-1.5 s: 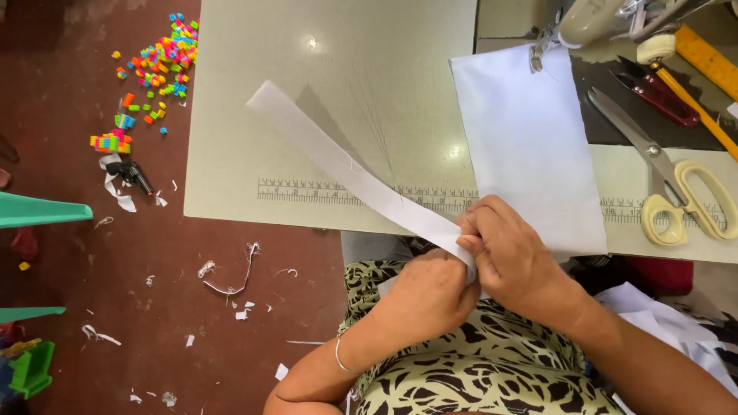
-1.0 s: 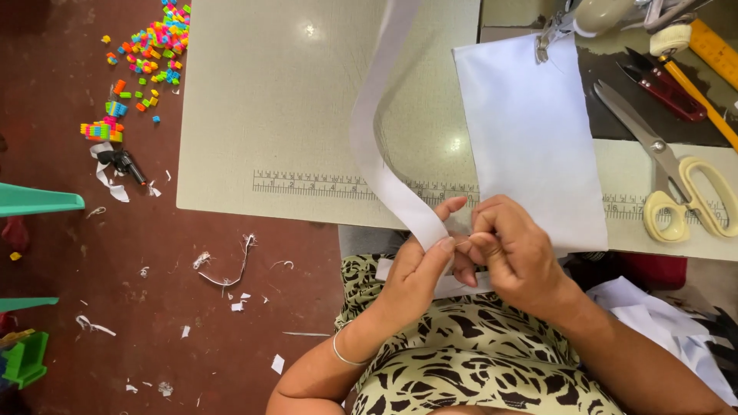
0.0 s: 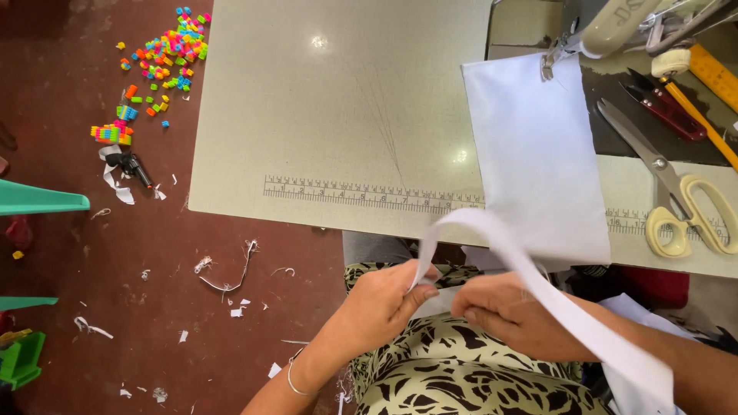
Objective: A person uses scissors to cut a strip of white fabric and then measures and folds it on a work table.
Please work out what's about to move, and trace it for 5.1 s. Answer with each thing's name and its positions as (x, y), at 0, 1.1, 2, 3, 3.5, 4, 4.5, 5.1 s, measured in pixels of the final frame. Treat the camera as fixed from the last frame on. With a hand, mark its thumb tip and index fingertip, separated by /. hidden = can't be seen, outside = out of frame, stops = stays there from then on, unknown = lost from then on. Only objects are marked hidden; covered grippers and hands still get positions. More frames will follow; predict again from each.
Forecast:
long white fabric strip: (507, 248) (514, 297) (449, 180) (460, 185) (469, 195) (457, 182) (469, 194) (401, 307)
left hand: (431, 288)/(431, 279) (397, 302)/(404, 290) (445, 208)/(476, 214) (452, 201)/(472, 217) (464, 220)/(463, 229) (456, 205)/(466, 212) (451, 188)/(480, 235) (464, 343)/(447, 349)
right hand: (463, 312)/(461, 319) (603, 314)/(569, 309) (531, 273)/(494, 274) (501, 244)/(485, 262) (496, 254)/(488, 272) (490, 253)/(476, 271) (514, 231)/(500, 244) (551, 303)/(546, 322)

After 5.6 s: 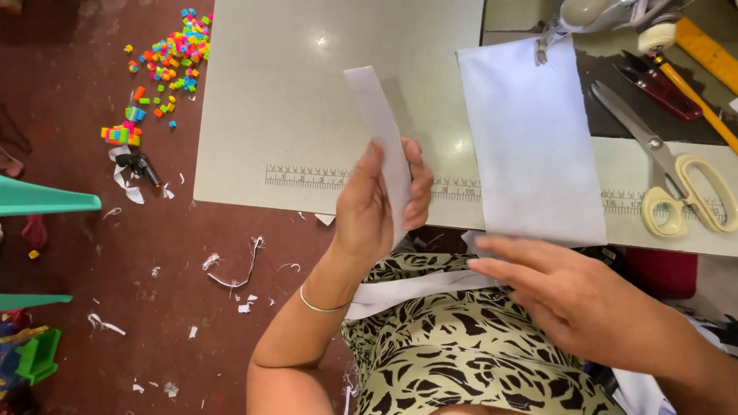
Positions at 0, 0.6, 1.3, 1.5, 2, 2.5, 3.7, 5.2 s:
long white fabric strip: (393, 167) (434, 218) (459, 253) (461, 258) (460, 252) (454, 258) (461, 257) (444, 244)
left hand: (377, 142)/(416, 163) (424, 147)/(448, 131) (414, 148)/(445, 123) (420, 155)/(450, 129) (412, 148)/(440, 124) (389, 159)/(433, 139) (411, 127)/(438, 109) (416, 129)/(436, 117)
right hand: (513, 296)/(474, 259) (451, 195)/(444, 202) (434, 182)/(428, 173) (433, 181)/(425, 181) (439, 171)/(441, 162) (427, 148)/(429, 149) (425, 179)/(429, 146) (429, 176)/(422, 183)

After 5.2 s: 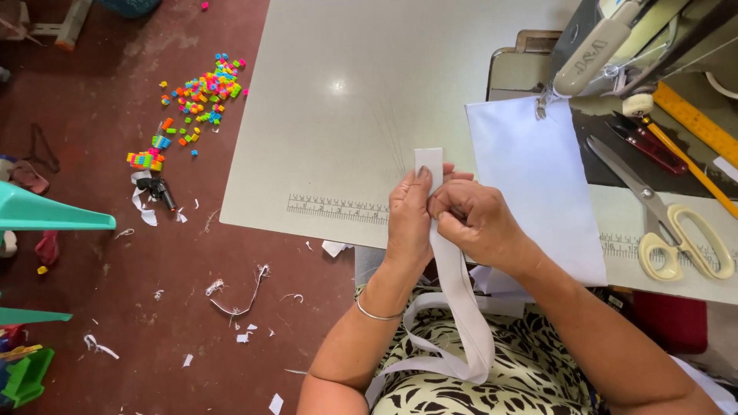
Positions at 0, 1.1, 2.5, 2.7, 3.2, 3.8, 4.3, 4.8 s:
long white fabric strip: (453, 277) (447, 294) (453, 288) (452, 287) (453, 287) (439, 280) (430, 249) (467, 237)
left hand: (431, 171)/(448, 161) (404, 161)/(426, 150) (414, 164)/(435, 158) (420, 167)/(442, 161) (416, 163)/(441, 158) (376, 144)/(397, 144) (368, 143)/(391, 133) (459, 237)/(450, 186)
right hand: (441, 213)/(434, 219) (420, 229)/(419, 221) (455, 242)/(446, 247) (453, 240)/(448, 249) (447, 219)/(446, 227) (439, 244)/(437, 244) (423, 261)/(435, 213) (470, 258)/(476, 210)

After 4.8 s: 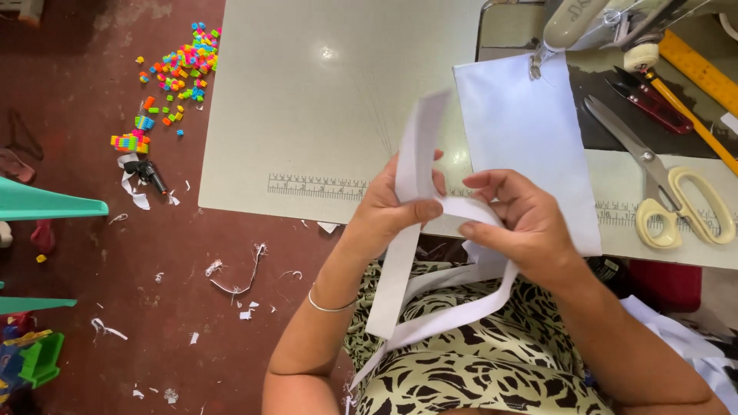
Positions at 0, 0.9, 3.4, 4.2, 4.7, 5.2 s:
long white fabric strip: (455, 209) (436, 177) (430, 107) (441, 154) (449, 126) (420, 155)
left hand: (447, 210)/(437, 154) (281, 82)/(313, 55) outside (453, 59)/(423, 15) (430, 2)/outside (427, 81)/outside
right hand: (460, 230)/(466, 179) (570, 276)/(561, 270) (459, 272)/(454, 283) (461, 291)/(451, 292) (506, 311)/(503, 315) (471, 306)/(478, 279)

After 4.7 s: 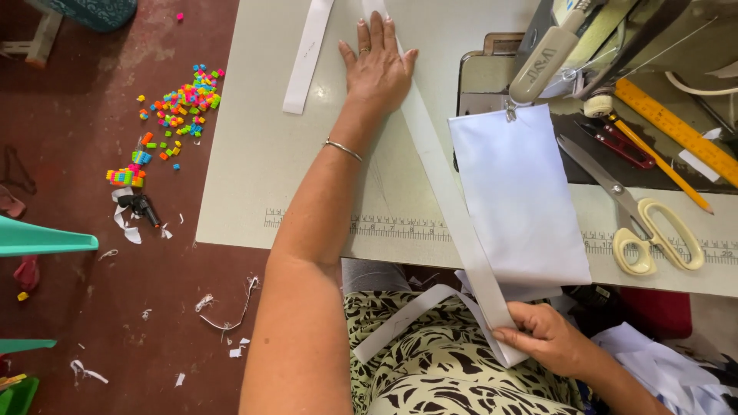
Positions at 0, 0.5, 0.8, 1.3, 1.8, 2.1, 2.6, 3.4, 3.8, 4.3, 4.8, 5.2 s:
long white fabric strip: (434, 156) (407, 183) (400, 213) (402, 218) (401, 204) (400, 224) (373, 191) (378, 185) (379, 191) (380, 155) (378, 184) (377, 195)
left hand: (412, 48)/(386, 17) (411, 116)/(385, 40) (418, 196)/(389, 108) (423, 179)/(421, 129) (413, 96)/(413, 52) (424, 167)/(400, 114) (412, 278)/(401, 250) (421, 269)/(399, 214) (419, 273)/(398, 221) (418, 264)/(396, 209) (418, 268)/(395, 223) (421, 273)/(397, 231)
right hand: (496, 332)/(493, 337) (462, 328)/(467, 301) (419, 298)/(412, 255) (404, 282)/(395, 240) (422, 270)/(396, 245) (423, 328)/(397, 287) (403, 256)/(385, 220) (384, 167)/(380, 144) (379, 151)/(379, 138) (381, 108)/(394, 107) (372, 145)/(364, 129) (379, 163)/(359, 132)

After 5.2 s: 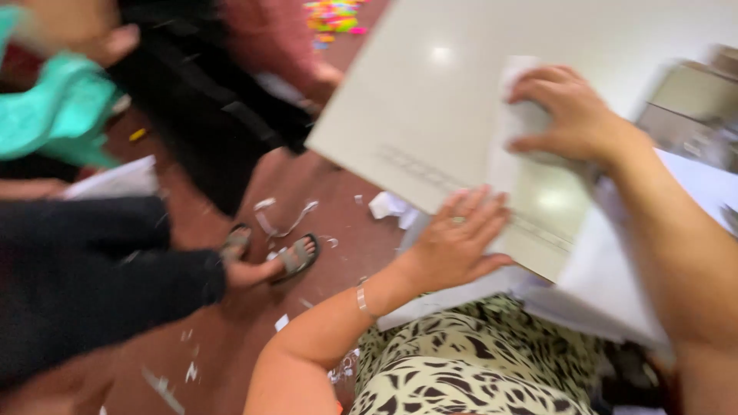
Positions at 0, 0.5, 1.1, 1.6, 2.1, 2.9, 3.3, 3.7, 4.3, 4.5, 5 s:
long white fabric strip: (503, 171) (509, 168) (510, 167) (510, 166) (508, 165) (509, 166) (510, 165) (510, 167) (507, 187) stops
left hand: (517, 262)/(511, 213) (526, 257)/(518, 209) (527, 251)/(518, 206) (526, 251)/(519, 206) (528, 252)/(519, 206) (528, 251)/(519, 206) (528, 251)/(520, 206) (528, 252)/(519, 206) (511, 122)/(514, 106) (514, 115)/(509, 114) (488, 84)/(490, 72)
right hand: (515, 140)/(511, 101) (540, 103)/(529, 94) (525, 109)/(530, 116) (517, 139)/(523, 123) (527, 122)/(523, 116) (514, 123)/(529, 104) (532, 105)/(529, 98) (530, 107)/(528, 83) (508, 167)/(528, 63) stops

